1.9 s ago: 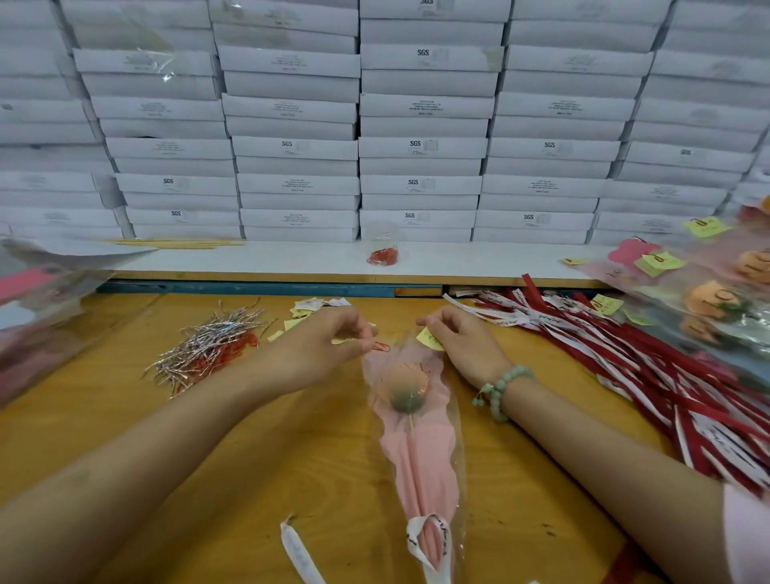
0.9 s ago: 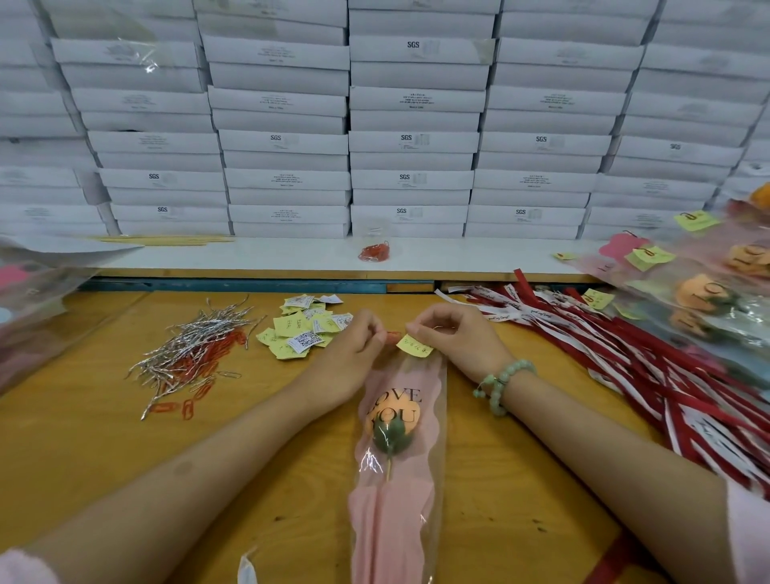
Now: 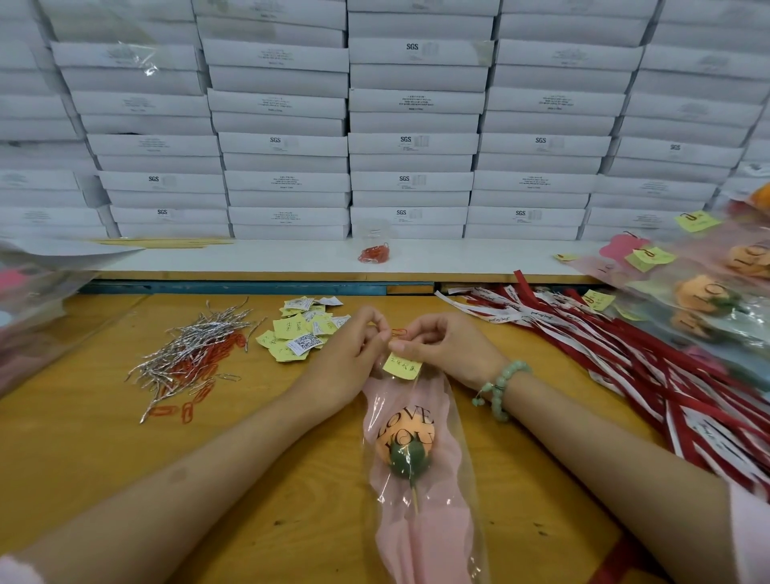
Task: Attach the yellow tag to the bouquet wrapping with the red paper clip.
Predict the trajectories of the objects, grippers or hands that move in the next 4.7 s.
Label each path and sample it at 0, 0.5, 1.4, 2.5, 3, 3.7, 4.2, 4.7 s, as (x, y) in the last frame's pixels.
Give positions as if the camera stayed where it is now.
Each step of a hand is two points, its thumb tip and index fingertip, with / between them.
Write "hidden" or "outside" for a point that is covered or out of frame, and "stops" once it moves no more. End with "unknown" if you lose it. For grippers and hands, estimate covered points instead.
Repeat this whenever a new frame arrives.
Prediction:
red paper clip: (398, 332) (416, 328) (419, 325) (402, 338) (406, 342) (404, 341) (402, 344) (398, 349)
left hand: (390, 327)/(390, 336) (402, 337)/(396, 342) (387, 339)/(404, 340) (398, 347)/(398, 341) (403, 349)/(398, 342) (397, 349)/(394, 343) stops
right hand: (387, 348)/(395, 348) (390, 336)/(401, 338) (420, 313)/(413, 311) (405, 328)/(408, 318) (406, 328)/(411, 318) (403, 328)/(409, 319) (399, 329)/(404, 325) (394, 336)/(398, 332)

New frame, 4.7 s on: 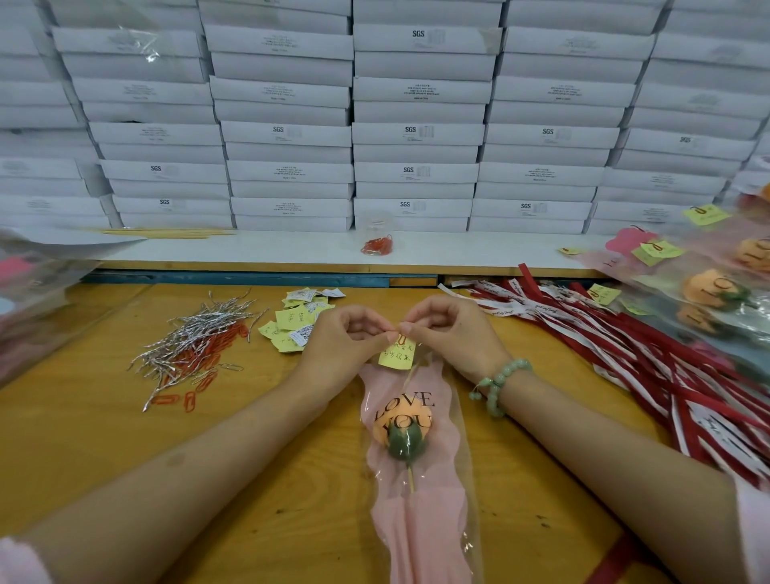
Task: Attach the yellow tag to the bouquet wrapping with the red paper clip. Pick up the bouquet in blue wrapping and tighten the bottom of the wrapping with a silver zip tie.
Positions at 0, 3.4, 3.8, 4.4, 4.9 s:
yellow tag: (398, 353) outside stops
left hand: (397, 335)/(393, 329) (381, 333)/(399, 326) (373, 337)/(398, 329) (238, 138)/(264, 100) unknown
right hand: (397, 328)/(401, 324) (611, 221)/(586, 222) (449, 349)/(446, 382) (454, 348)/(447, 374) unknown

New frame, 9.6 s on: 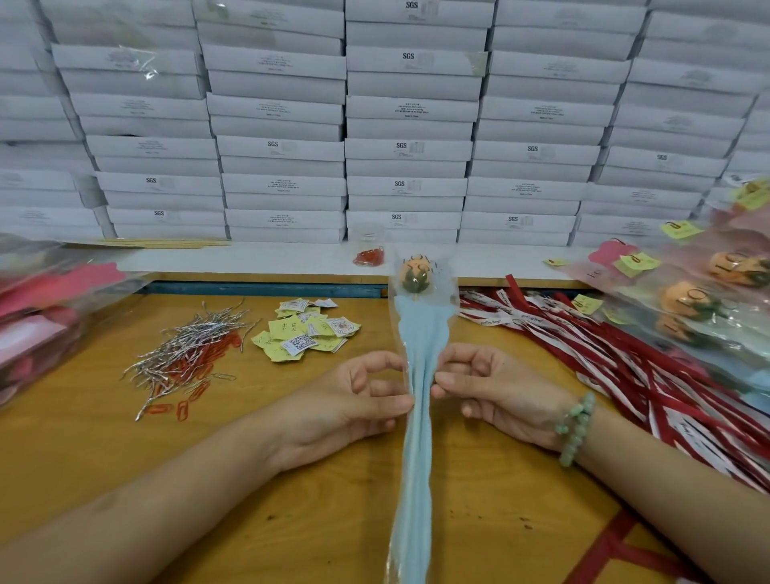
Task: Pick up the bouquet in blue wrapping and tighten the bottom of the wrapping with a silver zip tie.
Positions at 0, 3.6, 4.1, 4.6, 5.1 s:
rose bouquet in blue wrapping: (420, 391) (407, 396) (396, 377) (409, 382) (413, 387)
silver twist tie: hidden (282, 293) (408, 354) (410, 375) (415, 382)
left hand: (414, 408)/(422, 370) (409, 379)/(411, 354) (396, 376)/(404, 346) (410, 387)/(411, 356) (412, 394)/(411, 359)
right hand: (438, 381)/(423, 368) (316, 310)/(311, 309) (430, 360)/(422, 372) (414, 379)/(418, 396) (416, 390)/(409, 379)

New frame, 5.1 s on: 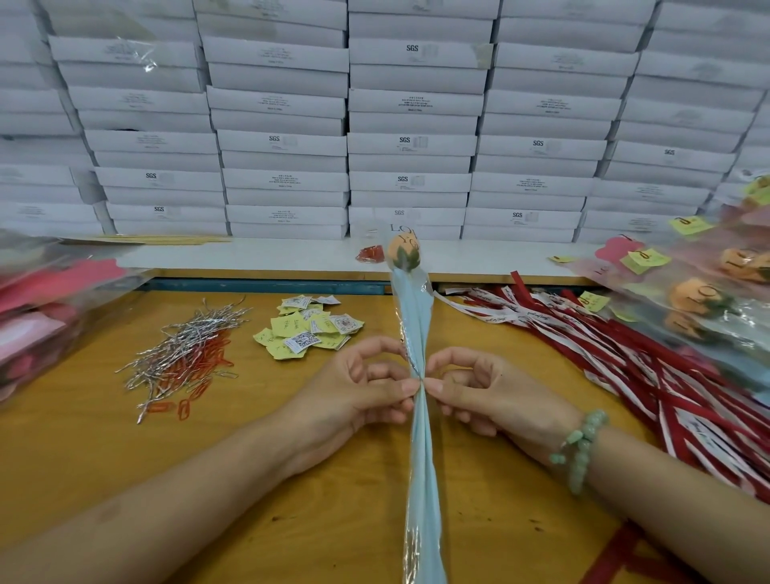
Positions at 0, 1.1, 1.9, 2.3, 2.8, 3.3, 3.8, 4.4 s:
rose bouquet in blue wrapping: (420, 385) (425, 389) (423, 387) (421, 389) (408, 384) (408, 381) (407, 381) (400, 377)
left hand: (419, 393)/(417, 357) (422, 380)/(428, 377) (419, 375)/(422, 375) (430, 374)/(441, 386) (425, 372)/(436, 376) (422, 373)/(427, 372) (421, 371)/(425, 369) (415, 369)/(422, 367)

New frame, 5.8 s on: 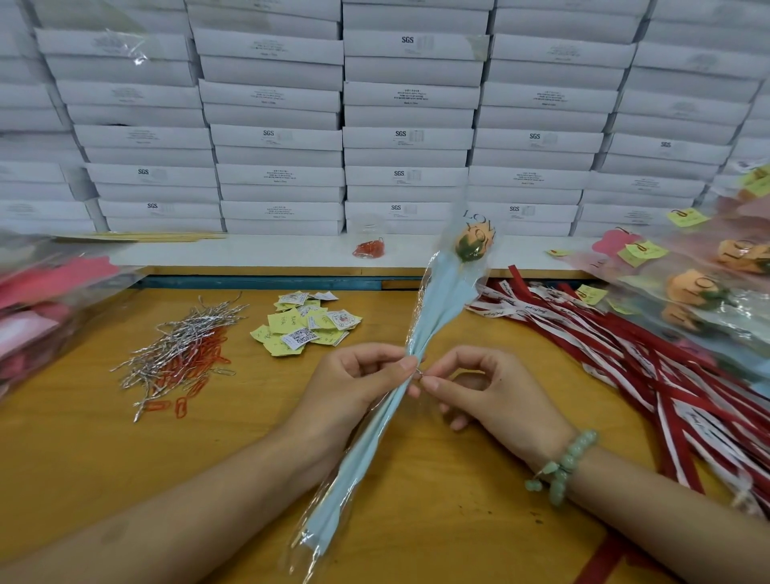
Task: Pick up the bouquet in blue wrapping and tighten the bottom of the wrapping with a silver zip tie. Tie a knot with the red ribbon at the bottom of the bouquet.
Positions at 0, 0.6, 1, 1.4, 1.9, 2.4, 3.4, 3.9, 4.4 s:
rose bouquet in blue wrapping: (403, 373) (408, 377) (401, 369) (403, 372) (403, 375) (415, 378) stops
silver twist tie: (417, 376) (412, 388) (416, 381) (420, 382) (422, 381) (436, 374) stops
red ribbon: hidden hidden hidden hidden (595, 361) (536, 405) (541, 425) (560, 389) (553, 405)
white ribbon: hidden hidden hidden hidden hidden (441, 327) (448, 418) (481, 393) (594, 317)
left hand: (420, 361)/(425, 357) (431, 371)/(430, 358) (416, 365)/(419, 342) (419, 365)/(411, 322) (421, 367)/(418, 325) (425, 367)/(432, 337) (432, 382)/(430, 343) (425, 384)/(423, 344) (425, 384)/(422, 342)
right hand: (419, 385)/(423, 389) (406, 395)/(402, 403) (473, 345)/(472, 354) (573, 327)/(572, 330) (534, 299)/(544, 297) (449, 371)/(453, 356) (443, 401)/(440, 406) (504, 381)/(498, 375) (676, 303)/(682, 284)

